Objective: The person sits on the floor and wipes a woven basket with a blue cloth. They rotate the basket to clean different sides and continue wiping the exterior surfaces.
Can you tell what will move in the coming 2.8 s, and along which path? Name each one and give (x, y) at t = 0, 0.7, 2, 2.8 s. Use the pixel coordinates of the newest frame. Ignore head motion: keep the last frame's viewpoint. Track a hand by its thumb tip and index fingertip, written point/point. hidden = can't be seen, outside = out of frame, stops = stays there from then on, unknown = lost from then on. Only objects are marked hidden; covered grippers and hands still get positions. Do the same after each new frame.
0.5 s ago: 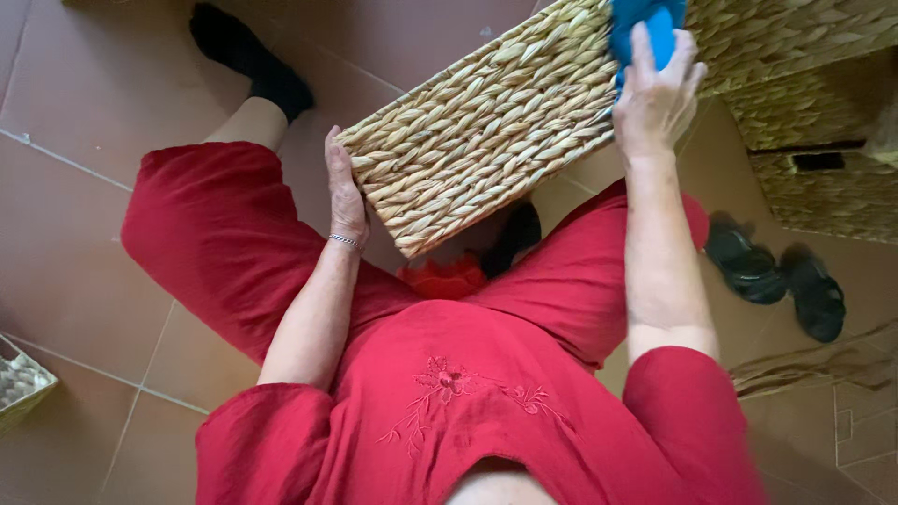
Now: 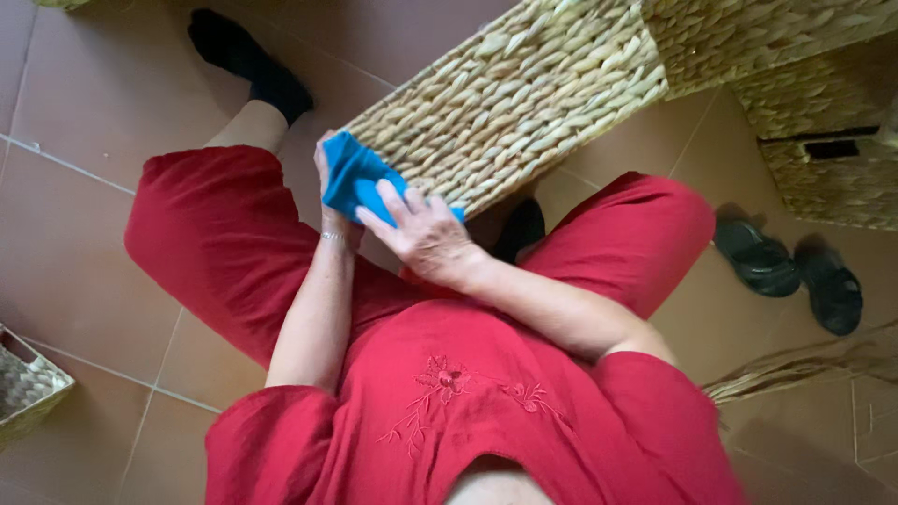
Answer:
blue cloth: (365, 180) (520, 100) (427, 179) (630, 69)
rectangular woven basket: (505, 107) (482, 114) (485, 114) (472, 118)
left hand: (317, 145)/(335, 124) (305, 131)/(339, 112) (306, 129)/(343, 109) (312, 134)/(338, 117)
right hand: (397, 220)/(369, 198) (511, 160)/(511, 126) (444, 220)/(439, 179) (610, 89)/(664, 39)

